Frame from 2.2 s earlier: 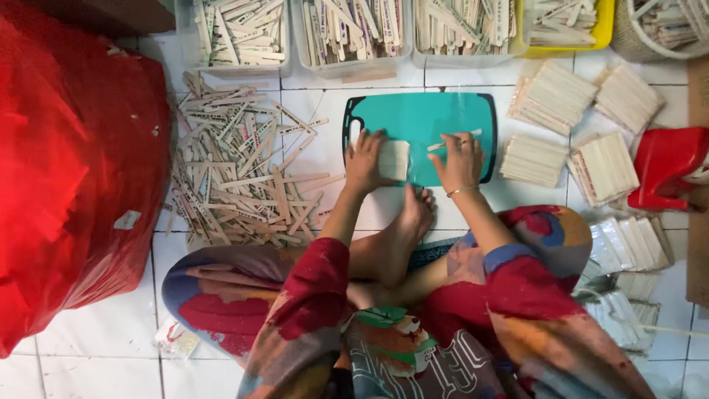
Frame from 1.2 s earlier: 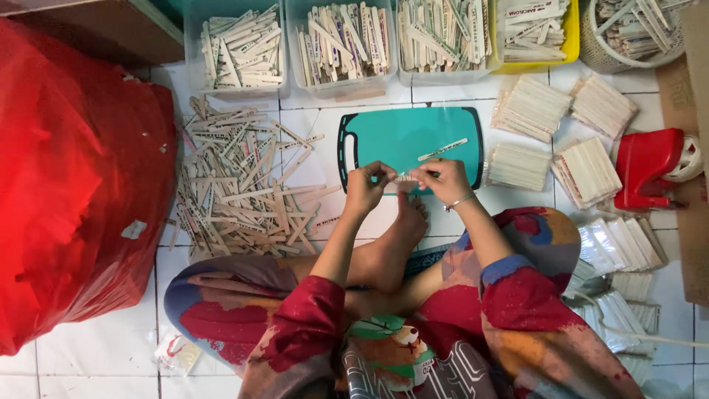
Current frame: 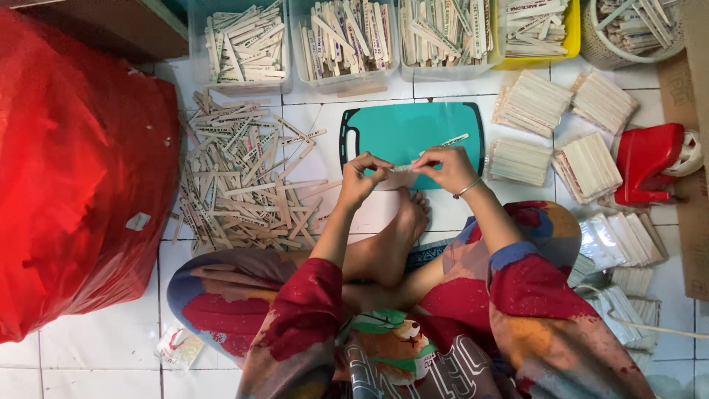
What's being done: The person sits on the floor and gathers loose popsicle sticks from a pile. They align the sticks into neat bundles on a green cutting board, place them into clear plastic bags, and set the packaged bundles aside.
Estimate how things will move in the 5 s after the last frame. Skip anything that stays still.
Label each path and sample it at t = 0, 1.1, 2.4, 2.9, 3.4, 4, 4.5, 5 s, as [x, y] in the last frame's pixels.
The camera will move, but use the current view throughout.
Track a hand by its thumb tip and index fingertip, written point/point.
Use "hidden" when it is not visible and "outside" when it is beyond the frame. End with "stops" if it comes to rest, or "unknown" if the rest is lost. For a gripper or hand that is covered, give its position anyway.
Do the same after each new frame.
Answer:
bagged bundle of popsicle sticks: [400, 176] [437, 178] [543, 191] [522, 193] [614, 111] [595, 105] stops
single printed popsicle stick: [450, 142] [450, 142] [450, 142] [450, 142] [450, 142] [441, 142] [408, 144] hidden
bunch of popsicle sticks: [241, 186] [241, 186] [241, 186] [241, 186] [241, 186] [241, 186] [244, 168] [240, 160]
left hand: [388, 171]/[391, 165] [411, 173]/[402, 173] [511, 190]/[505, 196] [493, 198]/[482, 194] [473, 189]/[470, 181] [260, 207]/[258, 209] [255, 186]/[209, 206] [236, 185]/[226, 198]
right hand: [413, 169]/[413, 164] [681, 190]/[666, 192] [534, 190]/[569, 162] [510, 195]/[520, 186] [624, 127]/[623, 140] [464, 139]/[464, 127] [416, 149]/[417, 143] [244, 176]/[267, 169]

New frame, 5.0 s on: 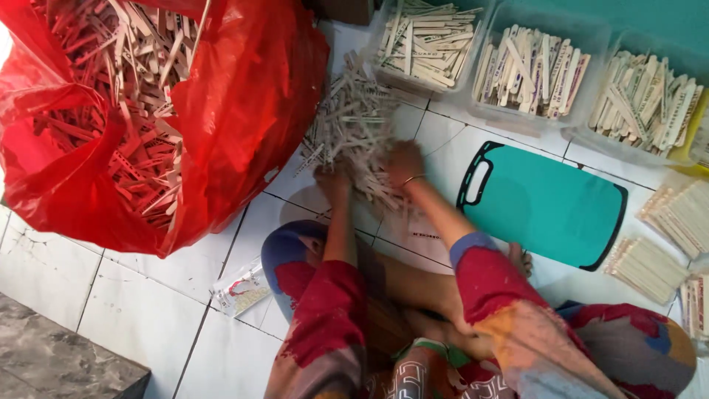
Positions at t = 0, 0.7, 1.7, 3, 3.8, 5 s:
bunch of popsicle sticks: [357, 139] [341, 111] [336, 160] [383, 162] [371, 161] [383, 182]
left hand: [342, 160]/[324, 168] [368, 182]/[314, 152] [362, 172]/[339, 163] [408, 179]/[382, 158] [402, 190]/[366, 156] [387, 172]/[388, 165]
right hand: [364, 159]/[384, 160] [341, 184]/[365, 155] [358, 230]/[376, 166] [383, 191]/[389, 182] [371, 190]/[379, 169] [379, 175]/[400, 138]

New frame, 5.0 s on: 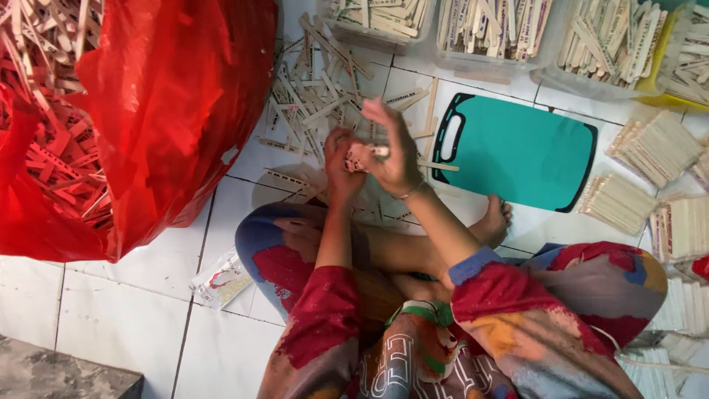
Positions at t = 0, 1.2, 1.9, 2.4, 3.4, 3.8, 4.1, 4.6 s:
bunch of popsicle sticks: [357, 156] [329, 151] [360, 156] [465, 209] [549, 234] [524, 222] [540, 226] [559, 218]
left hand: [359, 145]/[359, 138] [350, 147]/[339, 140] [357, 154]/[363, 148] [491, 206]/[471, 198] [569, 226]/[547, 218] [513, 215]/[509, 211] [547, 221]/[531, 218] [584, 221]/[566, 214]
right hand: [351, 150]/[368, 107] [364, 139]/[368, 112] [372, 163]/[367, 150] [477, 208]/[484, 186] [562, 240]/[573, 222] [541, 236]/[553, 213] [542, 230]/[561, 207] [555, 212]/[576, 199]

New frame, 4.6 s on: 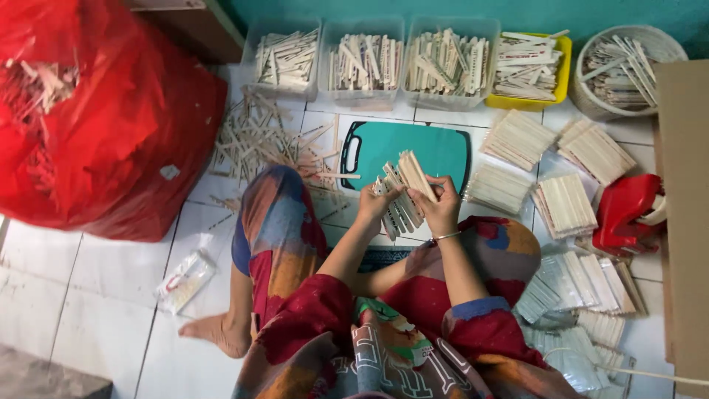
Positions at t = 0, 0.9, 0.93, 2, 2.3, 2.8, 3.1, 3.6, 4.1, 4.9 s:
bunch of popsicle sticks: [405, 191] [374, 181] [374, 180] [369, 178] [376, 167] [379, 170] [378, 168] stops
left hand: [411, 186]/[401, 183] [374, 178]/[369, 173] [373, 178]/[368, 172] [350, 156]/[367, 168] [368, 176]/[366, 176] stops
right hand: [409, 189]/[425, 178] [375, 181]/[393, 169] [375, 181]/[394, 169] [359, 188]/[381, 168] [364, 183]/[388, 162] [369, 178]/[394, 162] [367, 178]/[394, 161] [369, 176]/[394, 158] [368, 178]/[390, 159] [368, 181]/[385, 164]

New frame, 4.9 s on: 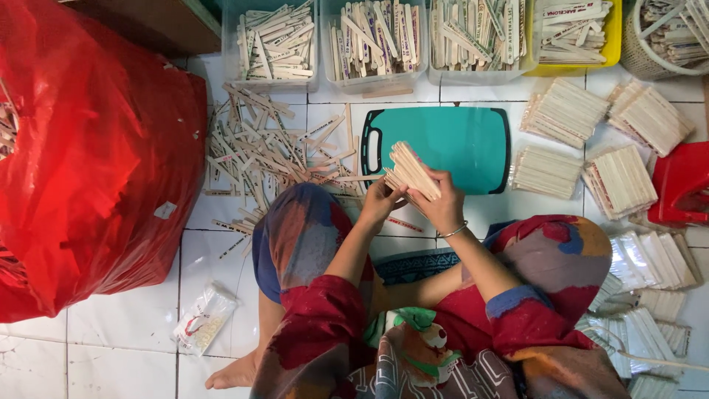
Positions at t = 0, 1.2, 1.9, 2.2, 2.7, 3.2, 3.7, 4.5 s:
bunch of popsicle sticks: [412, 173] [405, 155] [411, 157] [405, 152] [437, 163] [441, 152] [443, 150] [433, 168]
clear plastic bag: hidden [474, 124] [474, 124] [474, 124] [399, 127] [391, 135] [393, 137] [417, 160]
left hand: [410, 184]/[406, 176] [403, 141]/[397, 143] [415, 178]/[416, 132] [466, 166]/[477, 146] [395, 137]/[398, 142] [392, 158]/[391, 161] [391, 159]/[393, 156] [404, 168]/[402, 167]
right hand: [409, 190]/[430, 169] [412, 179]/[414, 138] [420, 181]/[415, 138] [410, 183]/[410, 147] [441, 187]/[443, 151] [442, 176]/[451, 141] [441, 178]/[448, 141] [436, 194]/[433, 158]

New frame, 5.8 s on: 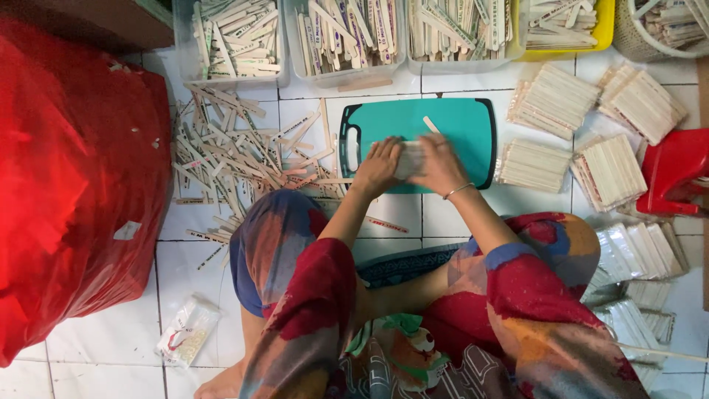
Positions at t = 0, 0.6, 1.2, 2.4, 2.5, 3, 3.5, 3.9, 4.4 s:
bunch of popsicle sticks: [405, 160] [379, 162] [385, 162] [384, 160] [387, 167] [384, 167] stops
left hand: [398, 186]/[401, 148] [404, 181]/[400, 142] [403, 179]/[397, 140] [406, 170]/[405, 141] [407, 172]/[406, 142] [405, 170]/[403, 141] [407, 169]/[401, 139] [405, 167]/[403, 140] [413, 182]/[414, 148]
right hand: [413, 181]/[419, 143] [414, 170]/[420, 148] [416, 159]/[420, 146] [422, 146]/[425, 132] [422, 145]/[427, 131] [421, 152]/[420, 143] [423, 154]/[421, 150] [422, 160]/[421, 155] [501, 74]/[492, 73]

